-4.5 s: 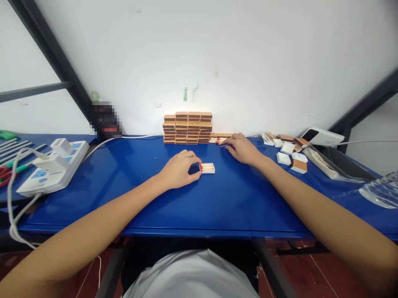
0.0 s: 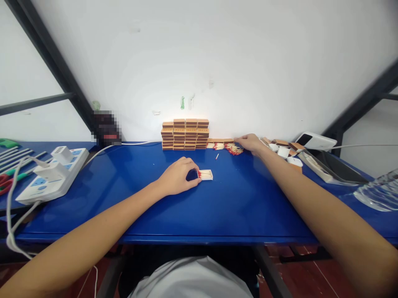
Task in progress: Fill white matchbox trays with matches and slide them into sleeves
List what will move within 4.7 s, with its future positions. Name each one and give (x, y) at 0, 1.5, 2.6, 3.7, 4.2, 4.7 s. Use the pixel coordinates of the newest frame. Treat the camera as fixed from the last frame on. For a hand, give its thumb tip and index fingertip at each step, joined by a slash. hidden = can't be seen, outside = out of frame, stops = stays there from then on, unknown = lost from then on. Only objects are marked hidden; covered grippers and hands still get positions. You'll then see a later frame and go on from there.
white matchbox tray with matches: (206, 175) (197, 162) (198, 156) (198, 162) (197, 162) hidden
orange-brown matchbox sleeve: (229, 140) (210, 155) (210, 151) (201, 160) (199, 160) (173, 128)
left hand: (201, 180)/(200, 175) (193, 168)/(191, 165) (194, 162)/(193, 159) (201, 169)/(196, 156) (199, 168)/(197, 161) (171, 135)/(167, 131)
right hand: (233, 141)/(238, 145) (212, 155)/(219, 159) (210, 152)/(211, 149) (202, 155)/(195, 155) (201, 154)/(195, 160) (209, 151)/(208, 158)

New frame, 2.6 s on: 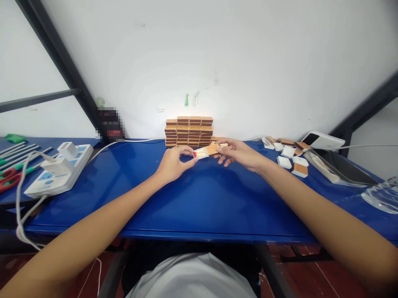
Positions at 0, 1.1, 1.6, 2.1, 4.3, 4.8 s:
orange-brown matchbox sleeve: (213, 149) (204, 157) (202, 158) (176, 125) (173, 117) (173, 117)
white matchbox tray: (284, 162) (284, 162) (284, 162) (284, 162) (250, 150) (206, 174)
left hand: (197, 160)/(196, 156) (204, 167)/(199, 153) (202, 166)/(200, 159) (174, 132)/(170, 128) (193, 161)/(192, 162) (204, 177)/(198, 170)
right hand: (213, 150)/(214, 146) (206, 152)/(198, 152) (204, 152)/(198, 157) (212, 149)/(211, 156) (244, 153)/(253, 154) (230, 148)/(229, 151)

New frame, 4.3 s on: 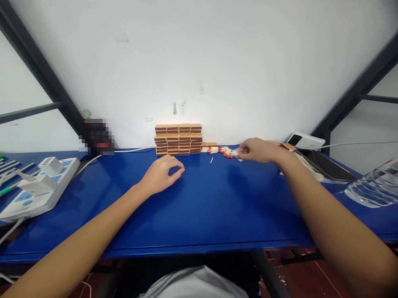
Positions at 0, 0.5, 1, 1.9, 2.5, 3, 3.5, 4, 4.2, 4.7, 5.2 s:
white matchbox tray: (239, 155) (196, 183) stops
red-tipped match: (211, 161) (211, 161) (211, 161) (211, 161) (211, 161) (212, 160) (200, 170) (195, 179) hidden hidden hidden
left hand: (184, 170)/(184, 170) (196, 185)/(190, 178) (196, 192)/(193, 178) (194, 191)/(192, 180) stops
right hand: (234, 157)/(243, 158) (220, 154)/(220, 157) (238, 154)/(235, 154) (230, 160)/(230, 162) (221, 161)/(227, 162) (214, 161)/(212, 160) (202, 168)/(204, 171) (205, 164)/(207, 166) (224, 158)/(229, 160) (233, 149)/(235, 150) (237, 153)/(238, 155)

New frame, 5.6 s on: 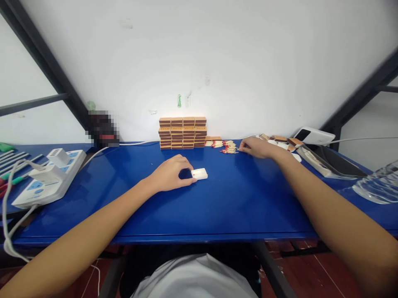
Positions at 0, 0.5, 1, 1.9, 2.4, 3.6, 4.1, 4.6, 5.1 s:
white matchbox tray: (200, 174) (199, 171) (196, 166) (197, 170) (198, 172) stops
red-tipped match: (240, 151) (216, 152) (196, 164) (198, 171) hidden hidden hidden hidden hidden
red-tipped match: hidden hidden hidden hidden (232, 152) (233, 153) (199, 171) hidden hidden
left hand: (197, 181)/(194, 174) (197, 178)/(194, 172) (196, 172)/(192, 166) (196, 176)/(194, 171) stops
right hand: (238, 150)/(241, 152) (214, 147)/(214, 149) (196, 163)/(197, 163) (203, 169)/(204, 170) (235, 154)/(239, 154) (233, 155)/(237, 155) (204, 168)/(204, 171) (215, 155)/(217, 157) (231, 153)/(232, 154)

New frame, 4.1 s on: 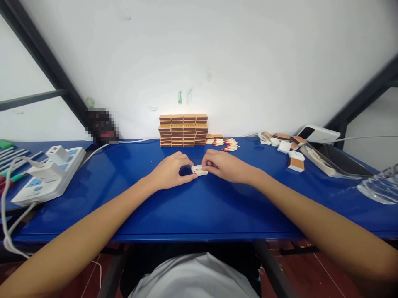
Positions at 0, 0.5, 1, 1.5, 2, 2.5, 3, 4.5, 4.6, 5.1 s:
red-tipped match: hidden hidden (230, 149) (219, 152) (200, 169) (200, 167) (203, 162) (201, 167) (201, 168) hidden
right hand: (205, 167)/(205, 169) (216, 153)/(218, 155) (232, 151)/(234, 152) (218, 152)/(221, 154) (201, 168)/(202, 170) (202, 166)/(203, 167) (205, 162)/(206, 163) (204, 166)/(204, 167) (203, 166)/(204, 167) (223, 150)/(225, 153)

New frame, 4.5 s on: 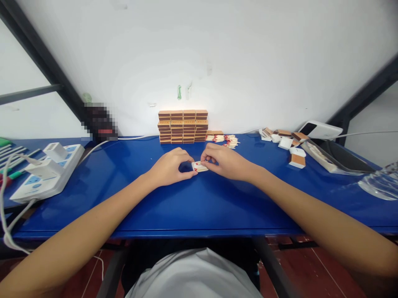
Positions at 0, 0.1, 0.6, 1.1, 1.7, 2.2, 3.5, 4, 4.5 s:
red-tipped match: hidden hidden hidden (228, 146) (204, 160) (200, 167) hidden hidden hidden
right hand: (203, 162)/(204, 164) (203, 163)/(203, 164) (222, 147)/(224, 149) (231, 146)/(233, 149) (208, 159)/(209, 161) (206, 168)/(207, 169) (217, 149)/(219, 152) (233, 146)/(231, 147) (231, 146)/(233, 148)

